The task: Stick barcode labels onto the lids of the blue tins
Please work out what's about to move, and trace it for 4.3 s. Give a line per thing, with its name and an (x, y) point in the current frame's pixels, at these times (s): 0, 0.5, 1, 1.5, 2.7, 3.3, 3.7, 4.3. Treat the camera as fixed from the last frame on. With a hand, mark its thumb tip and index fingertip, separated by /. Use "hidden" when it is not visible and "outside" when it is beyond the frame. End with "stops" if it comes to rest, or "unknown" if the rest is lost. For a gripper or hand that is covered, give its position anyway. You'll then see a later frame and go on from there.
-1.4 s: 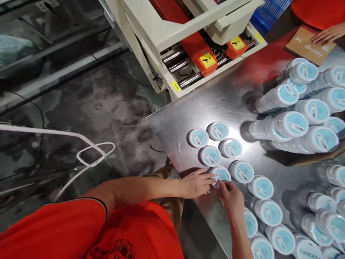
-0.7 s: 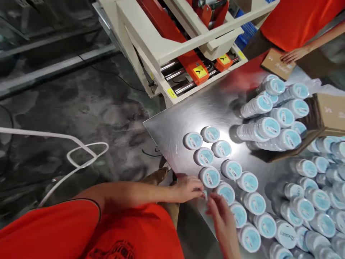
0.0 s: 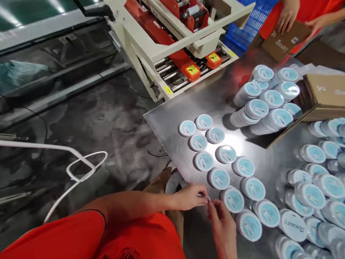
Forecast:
strip of barcode labels: (203, 196) (210, 196) hidden hidden (214, 220) (221, 228) (216, 232) hidden
barcode label: (209, 199) (226, 191) (218, 181) stops
barcode label: hidden hidden hidden hidden (221, 212) (229, 227) (229, 225) (235, 206)
left hand: (207, 204)/(206, 200) (212, 200)/(207, 199) (214, 194)/(212, 196) (214, 192)/(213, 195) (225, 219)/(215, 217) (228, 232)/(226, 231) (226, 238)/(224, 225) (223, 215)/(223, 216)
right hand: (210, 201)/(208, 204) (226, 187)/(226, 193) (221, 181)/(224, 186) (221, 181)/(224, 187) (224, 219)/(221, 219) (233, 236)/(228, 232) (233, 229)/(228, 229) (237, 207)/(237, 212)

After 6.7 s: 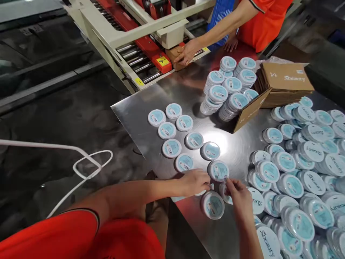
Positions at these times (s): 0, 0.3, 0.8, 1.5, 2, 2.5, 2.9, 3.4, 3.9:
strip of barcode labels: (179, 198) (179, 194) (179, 194) (174, 189) (171, 186) (173, 185) (173, 185) (172, 187) (172, 190)
barcode label: (225, 179) (216, 173) (216, 172) hidden hidden hidden hidden hidden hidden
barcode label: hidden hidden hidden (208, 174) (203, 168) (207, 160) (210, 158) (215, 157) (211, 154)
left hand: (209, 189)/(207, 187) (211, 180)/(211, 178) (211, 178)/(212, 179) (211, 180)/(204, 178) (204, 172)/(203, 171) (208, 164)/(203, 165) (211, 163)/(203, 164) (213, 167)/(208, 166) (210, 167)/(209, 165)
right hand: (225, 178)/(225, 185) (219, 173)/(221, 181) (219, 172)/(219, 180) (212, 174)/(212, 177) (205, 169)/(205, 173) (210, 161)/(210, 165) (212, 156)/(212, 159) (218, 153)/(219, 158) (213, 152)/(214, 158)

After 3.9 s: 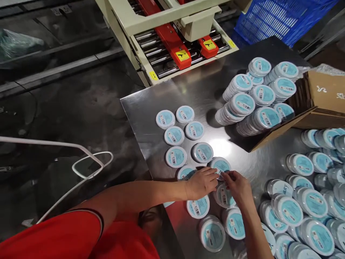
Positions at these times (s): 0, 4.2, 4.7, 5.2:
strip of barcode labels: (169, 204) (116, 197) (111, 181) (106, 167)
flattened cardboard box: (281, 129) (216, 148) (184, 172) hidden
left hand: (217, 189)/(215, 184) (165, 168)/(151, 159) unknown
right hand: (223, 172)/(223, 177) (213, 196)/(229, 177) (212, 226)/(209, 207) unknown

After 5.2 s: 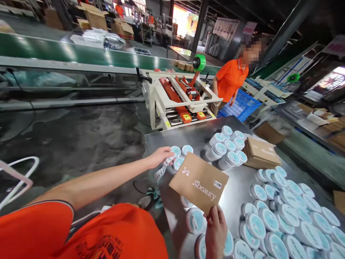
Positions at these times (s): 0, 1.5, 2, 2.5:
flattened cardboard box: hidden (247, 175) (244, 170) (241, 164)
left hand: (178, 155)/(171, 156) (171, 169)/(165, 174) unknown

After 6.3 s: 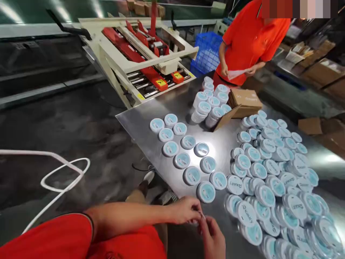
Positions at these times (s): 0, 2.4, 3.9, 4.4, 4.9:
strip of barcode labels: (194, 220) (176, 200) (143, 160) (161, 157) (158, 159)
blue-lidded round tin: (206, 191) hidden (197, 177) (188, 172) (188, 172)
blue-lidded round tin: (218, 180) (218, 180) (218, 180) (214, 179) (197, 146)
left hand: (200, 221)/(200, 218) (189, 189)/(183, 192) (152, 156)/(150, 159) (162, 155)/(163, 159) (163, 156)/(164, 157)

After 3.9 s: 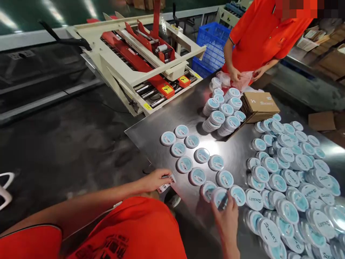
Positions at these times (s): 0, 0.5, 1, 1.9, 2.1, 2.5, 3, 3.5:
strip of barcode labels: (164, 186) (180, 180) (177, 179) (166, 166) (163, 164) (154, 146) (167, 153) (165, 154)
blue-lidded round tin: (178, 149) (178, 149) (178, 149) (178, 149) (178, 149) (189, 141) (208, 145) hidden
blue-lidded round tin: (192, 141) (192, 141) (192, 141) (192, 141) (192, 141) (199, 145) (208, 150) hidden
blue-lidded round tin: (184, 165) (184, 165) (184, 165) (197, 170) hidden hidden hidden hidden
blue-lidded round tin: (220, 199) (209, 193) (209, 193) (209, 193) (209, 193) hidden hidden hidden
blue-lidded round tin: (237, 196) (234, 195) (214, 160) hidden hidden hidden hidden hidden
left hand: (173, 181)/(170, 183) (182, 178)/(183, 181) (182, 176)/(182, 176) (170, 159)/(168, 162) (167, 153)/(167, 154) (168, 132)/(163, 134) (183, 141)/(179, 143) (173, 140)/(170, 143)
right hand: (212, 200)/(223, 193) (231, 194)/(236, 184) (204, 161)/(213, 151) (189, 171)/(196, 160) (184, 166)/(192, 154) (182, 144)/(187, 133) (202, 148)/(209, 136) (190, 141)/(196, 131)

